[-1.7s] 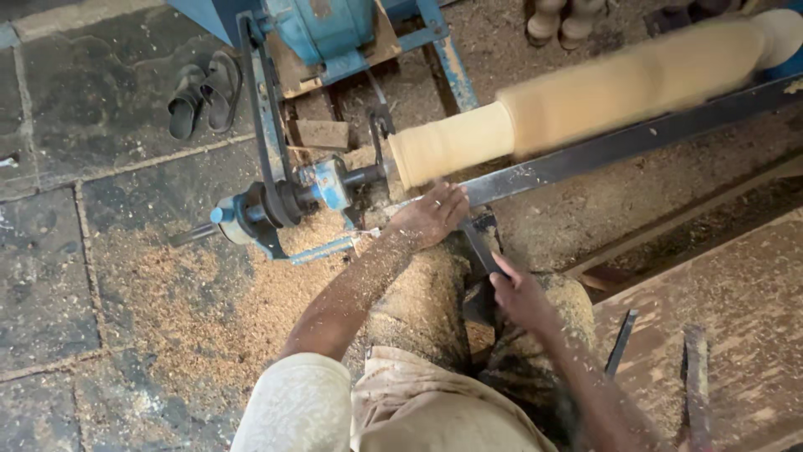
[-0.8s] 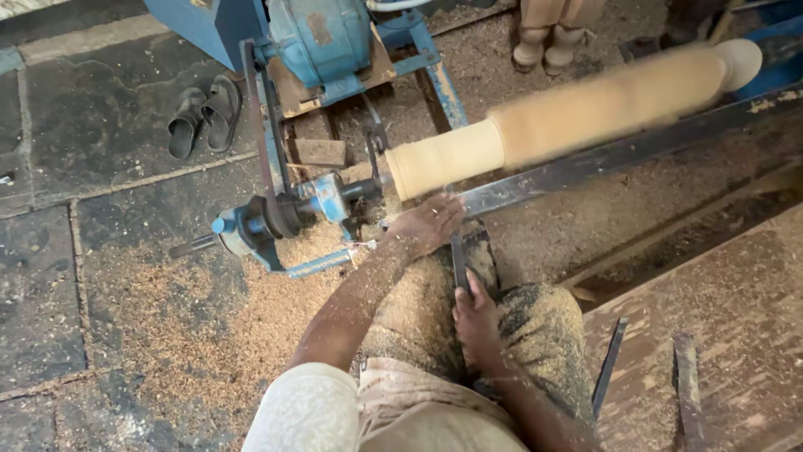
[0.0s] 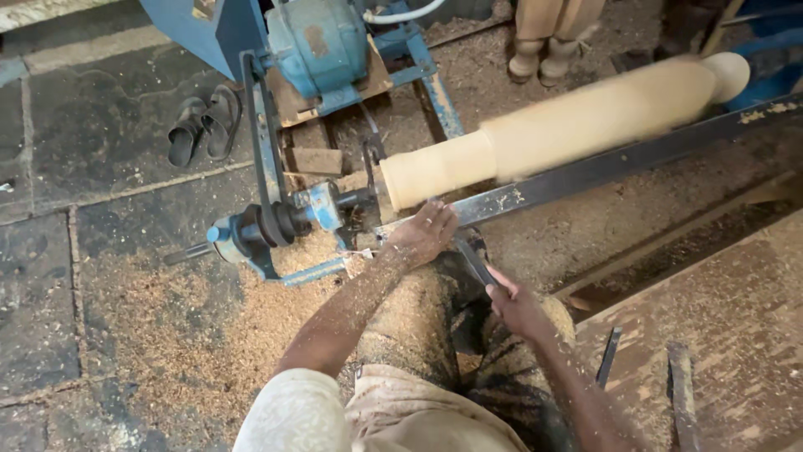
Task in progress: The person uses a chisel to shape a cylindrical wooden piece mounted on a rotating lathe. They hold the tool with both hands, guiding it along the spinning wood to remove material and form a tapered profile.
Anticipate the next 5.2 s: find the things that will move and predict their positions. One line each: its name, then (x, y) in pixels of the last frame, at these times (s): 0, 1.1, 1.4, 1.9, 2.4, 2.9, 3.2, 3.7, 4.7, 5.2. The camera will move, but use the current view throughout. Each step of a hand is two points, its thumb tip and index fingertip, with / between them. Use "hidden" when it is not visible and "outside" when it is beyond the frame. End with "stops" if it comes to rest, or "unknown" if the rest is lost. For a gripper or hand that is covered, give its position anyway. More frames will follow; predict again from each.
long dark metal chisel: (474, 261) (455, 269) (459, 266) (452, 271) (442, 269) (451, 265) (454, 262) (458, 260) (449, 255) (431, 271)
left hand: (429, 217)/(443, 203) (428, 248)/(440, 225) (425, 248)/(436, 225) (427, 247)/(437, 223) (428, 232)/(447, 215) (429, 236)/(441, 215) (432, 248)/(442, 220) (425, 227)/(422, 216) (424, 239)/(427, 213) (415, 244)/(426, 221)
right hand: (489, 290)/(488, 267) (466, 307)/(465, 280) (476, 300)/(471, 271) (461, 303)/(461, 279) (442, 305)/(451, 282) (458, 302)/(460, 275) (467, 301)/(466, 274) (477, 290)/(472, 262) (471, 285)/(467, 260) (432, 309)/(440, 282)

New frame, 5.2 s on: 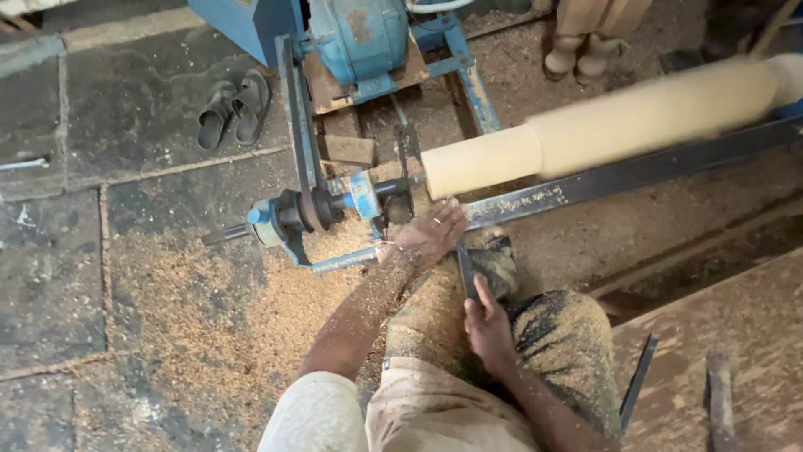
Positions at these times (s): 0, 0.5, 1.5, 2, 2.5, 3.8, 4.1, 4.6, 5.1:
long dark metal chisel: (465, 266) (480, 263) (474, 265) (482, 259) (500, 255) (480, 272) (470, 268) (472, 264) (473, 262)
left hand: (450, 239)/(464, 216) (450, 235)/(460, 215) (456, 235)/(472, 214) (471, 228)/(495, 210) (457, 278)/(508, 229) (398, 303)/(413, 279) (445, 246)/(468, 220) (455, 229)/(461, 210) (450, 233)/(458, 211)
right hand: (466, 305)/(474, 279) (494, 298)/(492, 269) (478, 300)/(480, 278) (475, 292)/(488, 271) (506, 293)/(506, 268) (486, 309)/(489, 282) (478, 304)/(481, 280) (482, 299)/(482, 273) (485, 296)/(486, 270)

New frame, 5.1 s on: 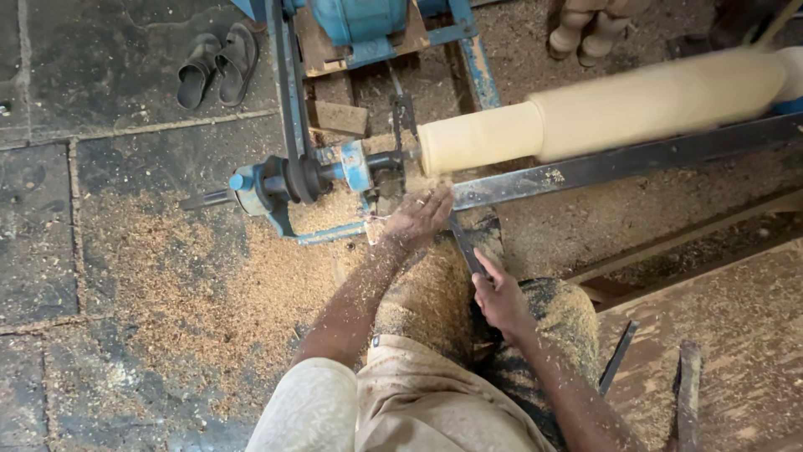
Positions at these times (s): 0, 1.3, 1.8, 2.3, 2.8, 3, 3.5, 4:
long dark metal chisel: (463, 244) (467, 247) (467, 240) (469, 239) (467, 238) (468, 238) (469, 235) (487, 228)
left hand: (441, 213)/(450, 191) (445, 209)/(458, 192) (444, 207)/(455, 193) (442, 210)/(453, 193) (440, 210)/(449, 188) (439, 215)/(449, 192) (441, 217)/(447, 190) (416, 238)/(414, 212)
right hand: (474, 278)/(476, 251) (477, 277)/(480, 252) (474, 277)/(476, 250) (480, 276)/(481, 249) (481, 272)/(481, 244) (483, 272)/(483, 244) (481, 266)/(480, 240) (502, 272)/(510, 246)

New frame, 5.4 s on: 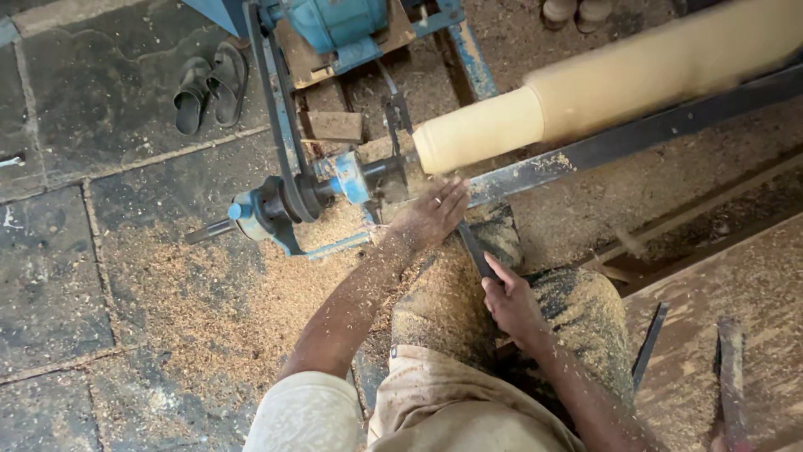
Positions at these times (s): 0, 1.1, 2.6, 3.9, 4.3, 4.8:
left hand: (447, 215)/(467, 191) (450, 220)/(461, 194) (441, 226)/(458, 194) (446, 222)/(469, 198) (430, 230)/(465, 203) (436, 223)/(460, 195)
right hand: (483, 283)/(484, 255) (489, 280)/(489, 252) (488, 275)/(487, 247) (467, 288)/(475, 264) stops

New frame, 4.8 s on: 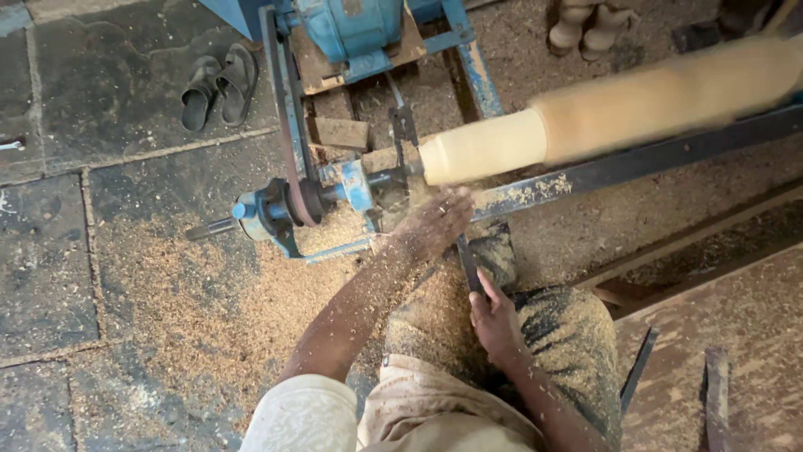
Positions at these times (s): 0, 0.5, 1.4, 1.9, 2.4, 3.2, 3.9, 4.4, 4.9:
long dark metal chisel: (465, 257) (469, 255) (514, 251) (466, 261) (467, 256) stops
left hand: (439, 232)/(465, 206) (441, 229)/(461, 204) (391, 291)/(377, 266) (434, 244)/(459, 218) (446, 232)/(461, 207) (449, 224)/(459, 204) (437, 222)/(447, 206) (446, 224)/(452, 206) (447, 237)/(446, 211)
right hand: (471, 296)/(475, 270) (477, 293)/(479, 267) (500, 300)/(509, 274) (473, 307)/(480, 280) (474, 302)/(480, 274) (476, 297)/(480, 270) (485, 289)/(489, 260) (493, 287)/(492, 258) (492, 289)/(490, 259)

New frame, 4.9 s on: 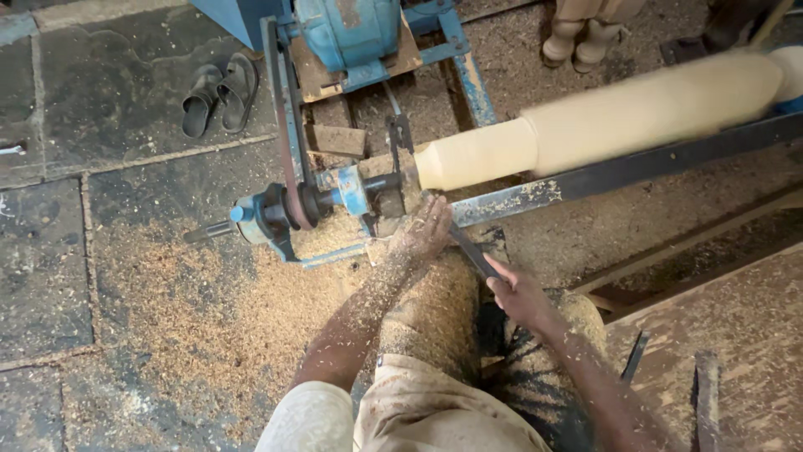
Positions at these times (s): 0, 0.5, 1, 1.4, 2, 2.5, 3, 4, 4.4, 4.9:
long dark metal chisel: (470, 250) (459, 254) (466, 249) (450, 253) (448, 255) (450, 255) (454, 257) (461, 254) stops
left hand: (445, 233)/(444, 207) (434, 234)/(448, 208) (441, 228)/(444, 206) (429, 233)/(446, 207) (435, 225)/(449, 203) (435, 229)/(449, 205) stops
right hand: (490, 282)/(488, 254) (466, 294)/(471, 267) (481, 283)/(481, 256) (453, 295)/(463, 269) (448, 294)/(462, 270) (450, 294)/(461, 270) (456, 296)/(464, 271) (471, 287)/(472, 259) (478, 282)/(477, 254) (484, 278)/(481, 250)

